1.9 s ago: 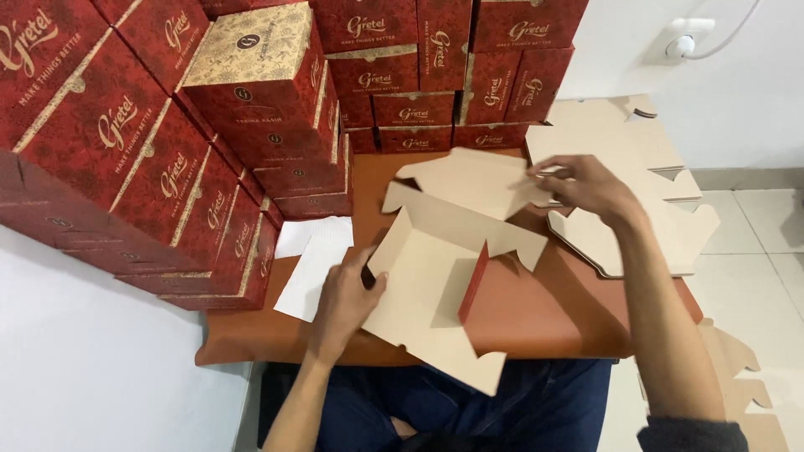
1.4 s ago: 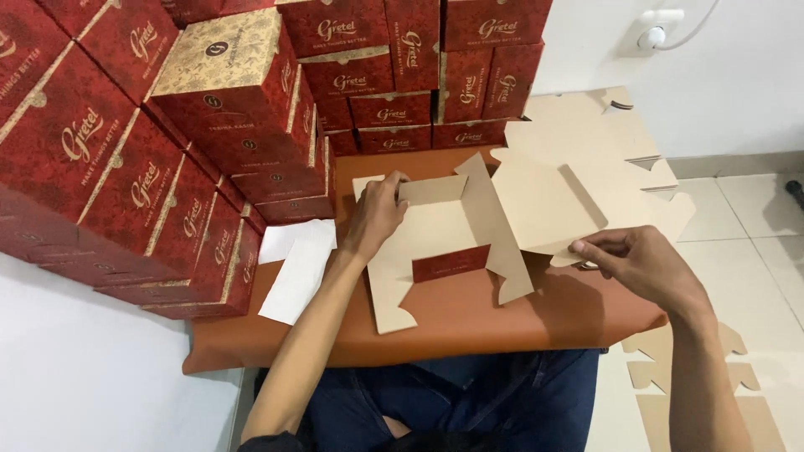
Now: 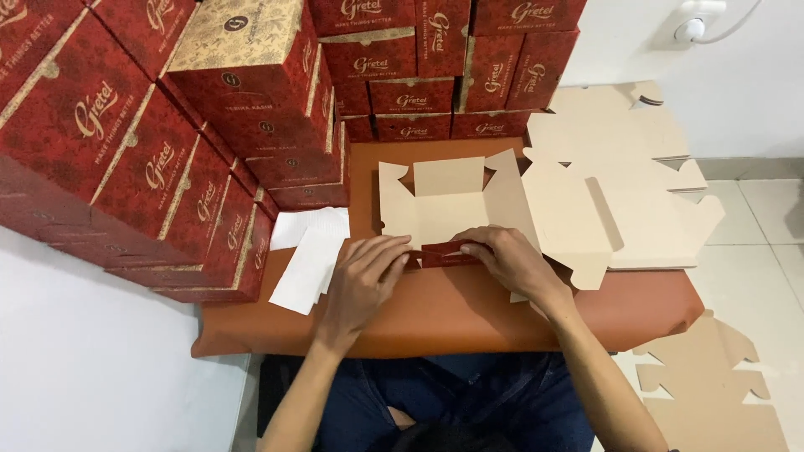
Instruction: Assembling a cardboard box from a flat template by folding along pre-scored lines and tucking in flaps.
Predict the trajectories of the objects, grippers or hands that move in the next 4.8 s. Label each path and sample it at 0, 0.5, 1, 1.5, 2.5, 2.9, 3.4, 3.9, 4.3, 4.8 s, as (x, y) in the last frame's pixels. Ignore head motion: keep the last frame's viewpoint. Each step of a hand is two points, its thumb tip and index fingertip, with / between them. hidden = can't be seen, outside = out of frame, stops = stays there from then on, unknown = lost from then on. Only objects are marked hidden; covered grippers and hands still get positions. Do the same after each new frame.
left hand: (408, 258)/(414, 249) (441, 245)/(450, 236) (447, 249)/(453, 240) (451, 253)/(454, 244) (446, 261)/(454, 242) (447, 262)/(458, 236) (447, 261)/(457, 234) (442, 261)/(455, 233) (444, 260)/(454, 242) (468, 286)/(468, 263)
right hand: (463, 246)/(452, 243) (464, 248)/(455, 247) (461, 248)/(459, 244) (464, 252)/(459, 244) (562, 287)/(529, 264) (505, 247)/(509, 238) (484, 249)/(486, 239) (476, 257)/(485, 248) (472, 254)/(480, 241) (504, 255)/(494, 252)

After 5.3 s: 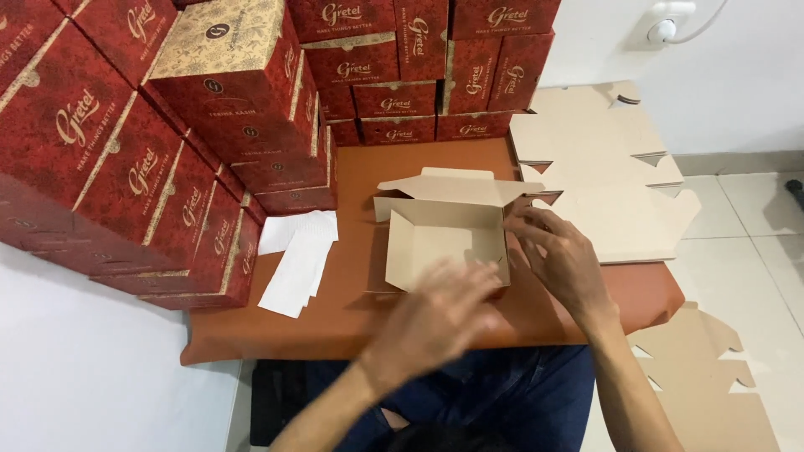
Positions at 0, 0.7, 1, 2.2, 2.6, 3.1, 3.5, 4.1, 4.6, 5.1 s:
red and gold cardboard box: (448, 234) (439, 228) (432, 226) (440, 204) stops
left hand: (493, 317)/(502, 281) (392, 219)/(397, 212) (394, 248)/(402, 220) (436, 246)/(442, 220) (436, 247)/(453, 190) (437, 251)/(452, 190) (438, 251)/(452, 190) (382, 254)/(419, 246) (430, 241)/(431, 238) (439, 236)/(434, 225)
right hand: (523, 238)/(506, 227) (487, 276)/(483, 271) (505, 229)/(501, 228) (485, 231)/(495, 229) (484, 234)/(493, 228) (474, 232)/(483, 227) (465, 241)/(469, 229) (462, 243)/(469, 230) (464, 236)/(470, 229) (462, 238)/(476, 234)

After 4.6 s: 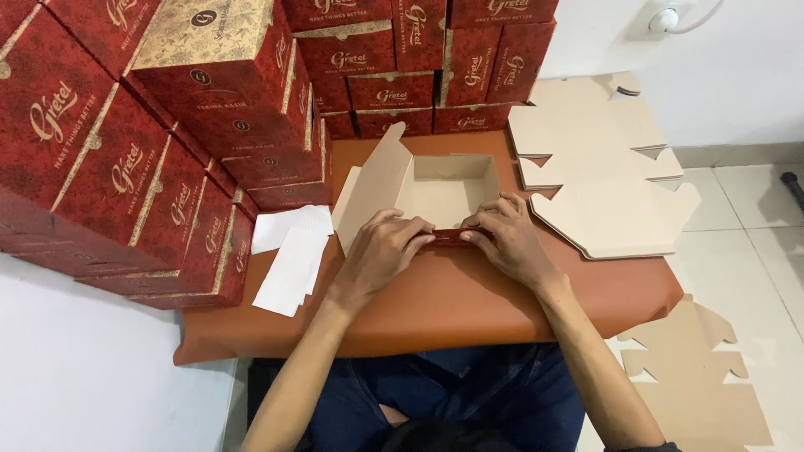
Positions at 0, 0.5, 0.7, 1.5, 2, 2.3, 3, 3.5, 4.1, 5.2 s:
red and gold cardboard box: (433, 198) (437, 197) (437, 197) (437, 197) (440, 198) (437, 198) (438, 201) (444, 218) (442, 216) (443, 195)
left hand: (430, 240)/(430, 237) (439, 235)/(434, 224) (436, 239)/(443, 225) (443, 239)/(447, 233) (446, 238)/(447, 241) (446, 237)/(446, 240) (444, 238)/(442, 240) (385, 234)/(402, 231) (364, 193)/(379, 184) (369, 168)/(370, 152)
right hand: (464, 233)/(470, 227) (462, 236)/(476, 232) (462, 235)/(477, 233) (460, 235)/(466, 229) (484, 178)/(483, 167) (454, 163)/(449, 156) (463, 169)/(461, 162) (489, 213)/(497, 232) (509, 186)/(512, 173) (499, 166)/(506, 132)

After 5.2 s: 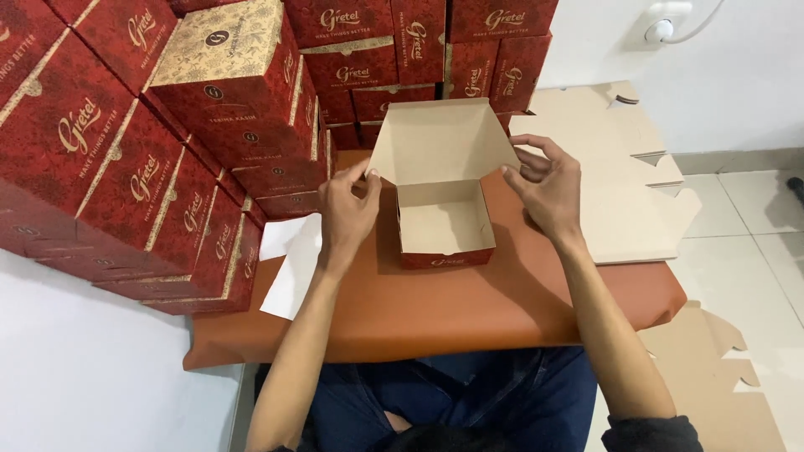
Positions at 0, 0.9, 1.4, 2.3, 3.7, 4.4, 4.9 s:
red and gold cardboard box: (445, 201) (444, 222) stops
left hand: (373, 175)/(374, 160) (395, 215)/(394, 188) (399, 234)/(397, 187) (404, 257)/(408, 197) (409, 250)/(415, 221) (410, 243)/(419, 221) (421, 217)/(422, 177)
right hand: (499, 172)/(505, 139) (494, 215)/(495, 173) (491, 224)/(490, 182) (481, 259)/(481, 194) (471, 248)/(478, 201) (472, 233)/(470, 196) (453, 208)/(451, 172)

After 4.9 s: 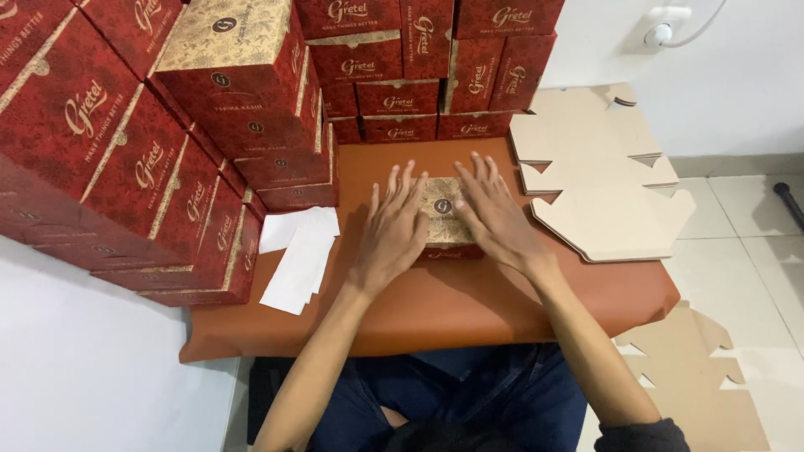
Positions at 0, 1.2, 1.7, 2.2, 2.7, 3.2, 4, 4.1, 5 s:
red and gold cardboard box: (443, 216) (431, 203) (417, 190) (425, 196) (427, 214) (439, 205) stops
left hand: (424, 213)/(426, 173) (424, 218)/(400, 183) (417, 221)/(411, 193) (416, 221)/(422, 191) (426, 233)/(418, 207) (407, 221)/(410, 197) (404, 220)/(406, 190) stops
right hand: (456, 203)/(455, 168) (434, 243)/(433, 216) (452, 225)/(445, 208) (457, 217)/(455, 181) (462, 217)/(454, 189) (475, 204)/(473, 200) (472, 211)/(470, 174) stops

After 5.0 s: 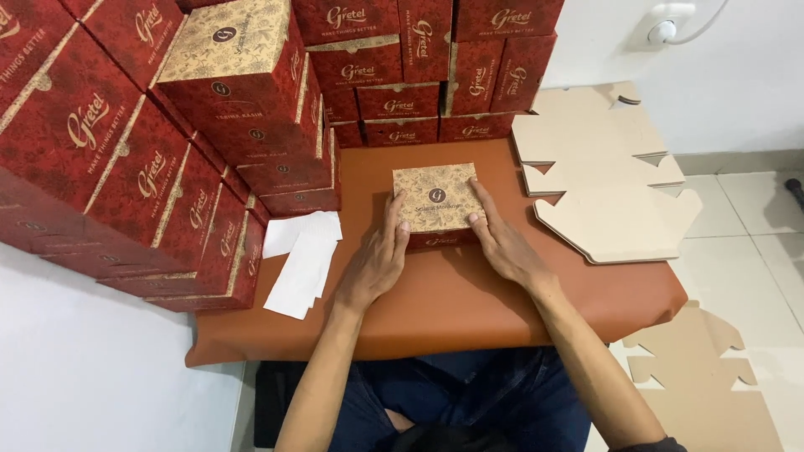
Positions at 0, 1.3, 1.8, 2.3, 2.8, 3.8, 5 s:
red and gold cardboard box: (438, 205) (438, 204) (437, 205) (432, 202) (423, 199) (401, 135) (202, 35)
left hand: (404, 224)/(407, 192) (416, 225)/(407, 191) (414, 224)/(405, 190) (406, 221)/(396, 189) (412, 224)/(381, 187) (382, 190)/(352, 142) (220, 66)/(162, 5)
right hand: (471, 215)/(470, 176) (452, 225)/(469, 177) (451, 228)/(468, 179) (447, 229)/(463, 177) (441, 240)/(458, 182) (443, 180)/(458, 104) (242, 56)/outside

